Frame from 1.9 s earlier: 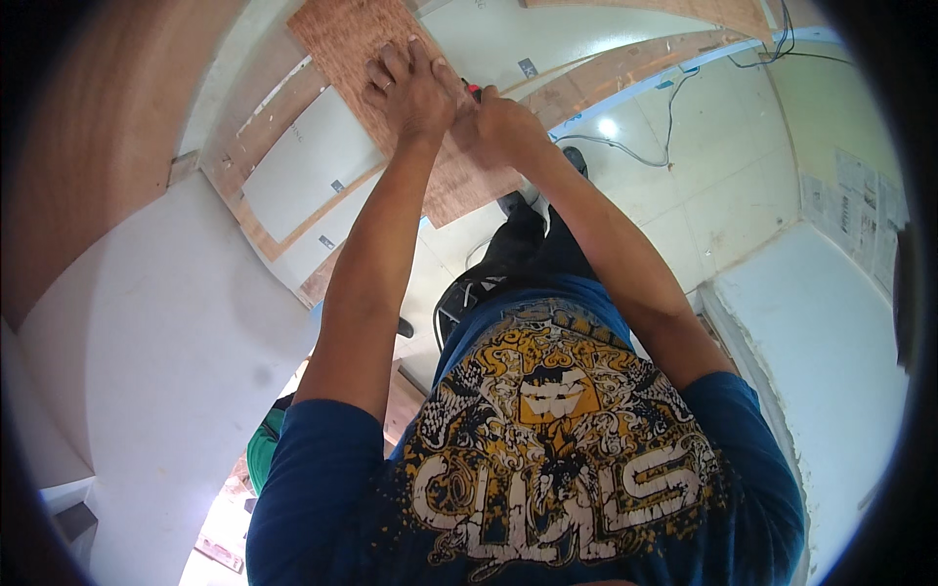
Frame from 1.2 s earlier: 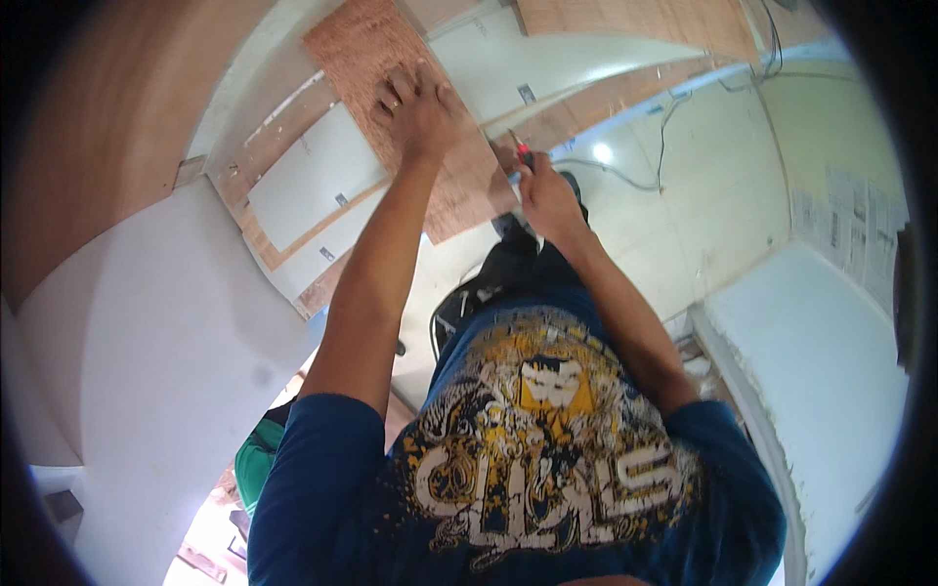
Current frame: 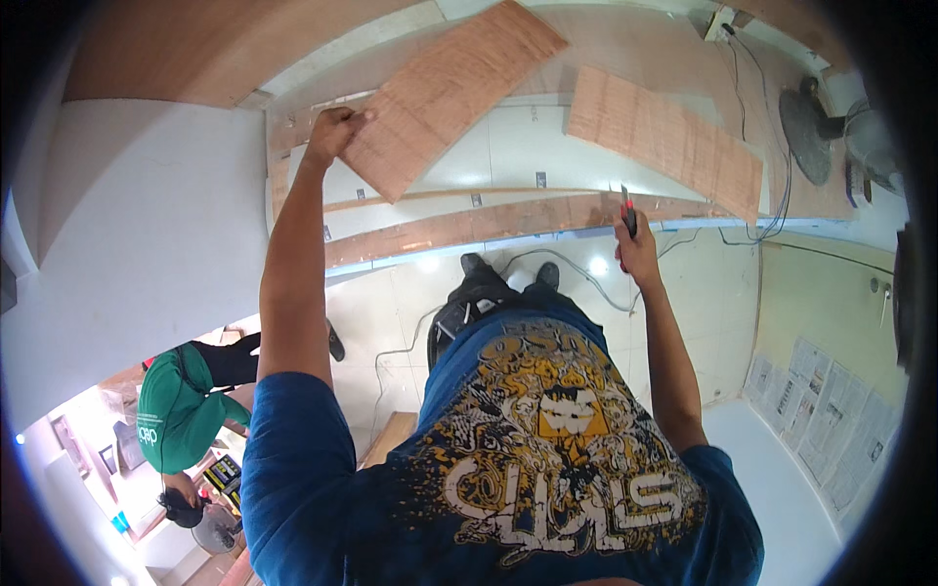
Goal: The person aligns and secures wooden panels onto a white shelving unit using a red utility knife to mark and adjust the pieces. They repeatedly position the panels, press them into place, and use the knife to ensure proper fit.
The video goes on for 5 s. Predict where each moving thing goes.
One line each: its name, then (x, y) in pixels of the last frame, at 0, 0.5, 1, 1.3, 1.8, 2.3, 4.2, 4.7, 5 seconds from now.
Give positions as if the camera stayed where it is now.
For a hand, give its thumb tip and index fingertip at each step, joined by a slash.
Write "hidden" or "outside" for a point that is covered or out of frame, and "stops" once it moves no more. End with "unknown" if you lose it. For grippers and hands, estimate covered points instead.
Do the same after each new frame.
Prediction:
red and black utility knife: (629, 220) (628, 282) (587, 259) (577, 195) (526, 156) (563, 164) (486, 159) stops
reddish plywood panel: (447, 91) (446, 66) (459, 65) stops
long white laminate sheet: (513, 146) (513, 146) (423, 154) (423, 154) (416, 181) (451, 147) (518, 172) stops
left hand: (371, 112)/(363, 127) (375, 70)/(363, 59) (296, 178)/(282, 179) (318, 186)/(295, 191) (254, 228)/(259, 220) (221, 223)/(293, 85) (492, 170)/(480, 156) stops
right hand: (619, 223)/(623, 217) (621, 288)/(627, 288) (576, 260)/(581, 259) (561, 195)/(568, 186) (514, 168)/(532, 155) (551, 153)/(554, 153) (519, 182)/(506, 148) unknown

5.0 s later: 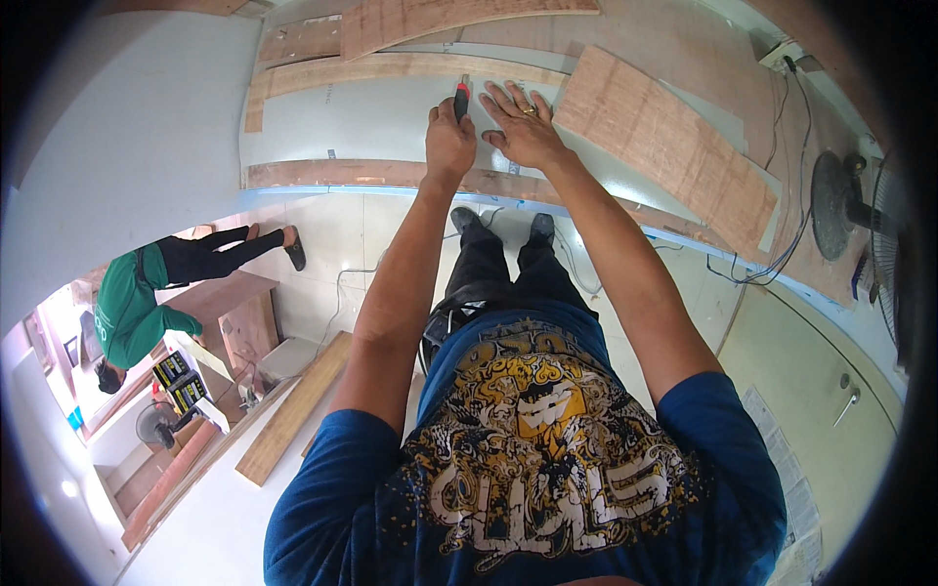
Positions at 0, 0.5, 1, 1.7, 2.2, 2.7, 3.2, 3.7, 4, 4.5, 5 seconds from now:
red and black utility knife: (460, 101) (461, 96) (460, 92) (460, 103) (454, 97) (459, 98) (459, 96) (457, 95) (460, 96) (463, 94) (404, 96)
left hand: (466, 117)/(455, 99) (465, 111)/(456, 105) (464, 112)/(453, 103) (462, 127)/(452, 116) (455, 112)/(445, 100) (463, 115)/(453, 99) (463, 113)/(455, 99) (463, 112)/(452, 99) (464, 112)/(455, 101) (464, 116)/(455, 107) (415, 114)/(402, 98)

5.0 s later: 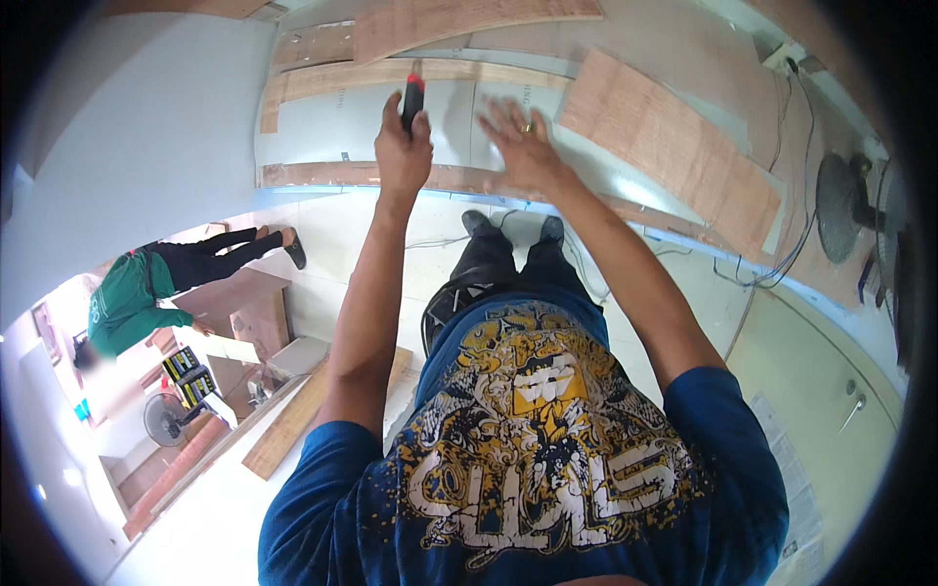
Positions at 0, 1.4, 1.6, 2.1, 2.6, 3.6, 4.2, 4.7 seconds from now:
red and black utility knife: (413, 101) (462, 134) (460, 135) (415, 166) (373, 198) (332, 107) (441, 101) (575, 57)
light brown plywood panel: (679, 149) (679, 149) (679, 149) (679, 149) (679, 149) (679, 149) (702, 147) (699, 138)
long white laminate sheet: (481, 126) (588, 120) (587, 118) (588, 118) (636, 144) stops
short white laminate piece: (355, 126) (355, 126) (355, 126) (355, 126) (334, 94) (393, 109) stops
left hand: (424, 118)/(412, 103) (464, 157)/(449, 136) (463, 158)/(450, 139) (424, 184)/(406, 162) (382, 205)/(383, 198) (339, 125)/(332, 110) (441, 117)/(444, 103) (590, 83)/(575, 74)
right hand: (497, 177)/(483, 116) (493, 125)/(480, 107) (491, 125)/(479, 107) (490, 114)/(484, 92) (423, 88)/(432, 84) (635, 223)/(637, 219) (734, 229)/(747, 246) (745, 223)/(745, 237)

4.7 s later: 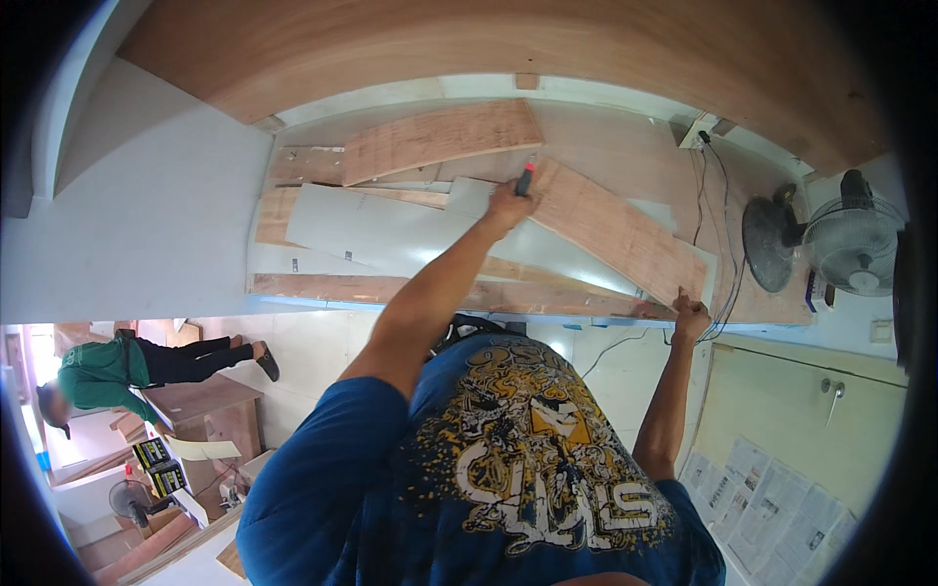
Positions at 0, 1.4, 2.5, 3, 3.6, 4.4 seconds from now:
red and black utility knife: (523, 182) (327, 156) (437, 181) (410, 227) (451, 183) (350, 190)
light brown plywood panel: (623, 231) (437, 134) (566, 220) (562, 225) (552, 227) (486, 228)
long white laminate sheet: (564, 252) (564, 252) (564, 252) (570, 267) (576, 276) (618, 252)
short white laminate piece: (378, 231) (378, 231) (378, 231) (362, 244) (303, 251) (303, 251)
left hand: (535, 203)/(523, 196) (346, 164)/(341, 166) (448, 197)/(441, 195) (405, 242)/(411, 216) (459, 200)/(455, 196) (368, 208)/(359, 202)
right hand: (680, 290)/(683, 302) (521, 136)/(532, 133) (659, 274)/(664, 267) (659, 277)/(663, 270) (657, 284)/(663, 278) (571, 280)/(585, 281)

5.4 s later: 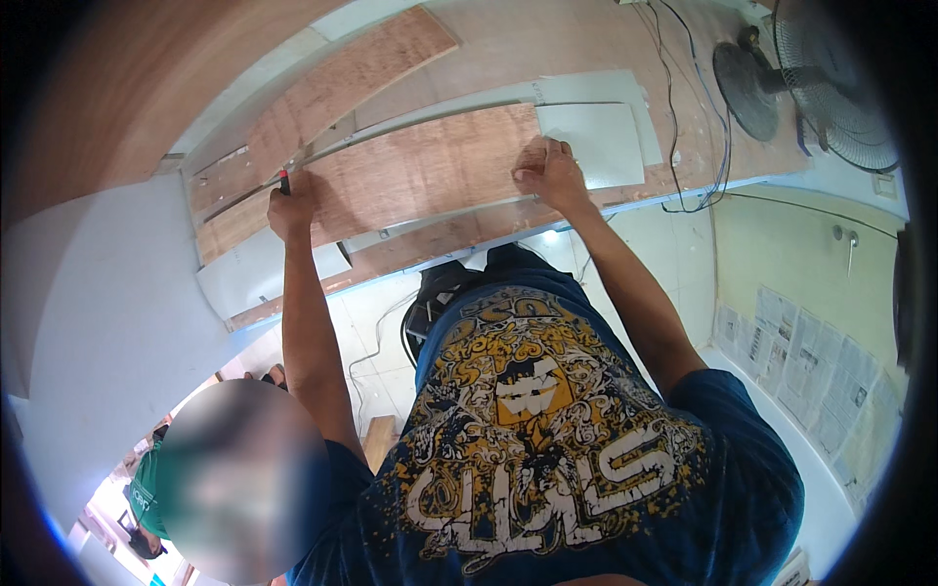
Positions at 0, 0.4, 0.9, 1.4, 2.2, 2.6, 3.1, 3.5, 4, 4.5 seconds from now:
red and black utility knife: (286, 183) (289, 182) (287, 183) (274, 191) (334, 219) (340, 206) (429, 185) (558, 194) (604, 288) (587, 208)
light brown plywood panel: (422, 168) (427, 175) (423, 173) (396, 182) (382, 179) (407, 167) (417, 170) (439, 170) (422, 175) (428, 173)
left hand: (310, 177)/(290, 195) (308, 182)/(291, 197) (302, 176)/(292, 197) (295, 201)/(293, 200) (343, 225)/(323, 213) (349, 221)/(331, 211) (446, 204)/(437, 186) (554, 223)/(550, 182) (500, 145)/(490, 108) (505, 158)/(503, 124)
right hand: (527, 171)/(547, 143) (524, 183)/(545, 154) (531, 175)/(543, 174) (533, 169)/(543, 161) (561, 161)/(574, 140) (566, 159)/(577, 127) (522, 172)/(550, 146) (553, 199)/(536, 209) (611, 280)/(597, 276) (580, 214)/(574, 214)

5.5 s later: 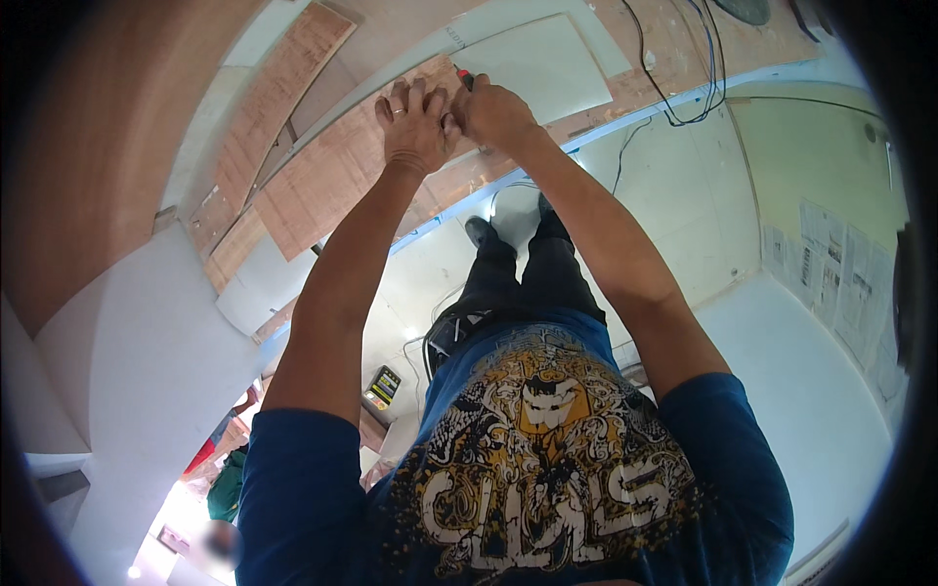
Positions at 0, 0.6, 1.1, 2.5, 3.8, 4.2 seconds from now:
red and black utility knife: (467, 81) (490, 119) (549, 135) (613, 86) (535, 157) (526, 163)
light brown plywood panel: (359, 152) (365, 154) (370, 146) (537, 98) (550, 91) (545, 94)
left hand: (449, 122)/(439, 90) (450, 124)/(439, 93) (397, 131)/(357, 83) (510, 106)/(484, 107) (550, 175)/(523, 157) (546, 179)/(520, 165)
right hand: (464, 111)/(477, 106) (494, 139)/(504, 133) (539, 138)/(542, 139) (601, 73)/(598, 78) (556, 63)/(559, 41) (554, 66)/(557, 42)

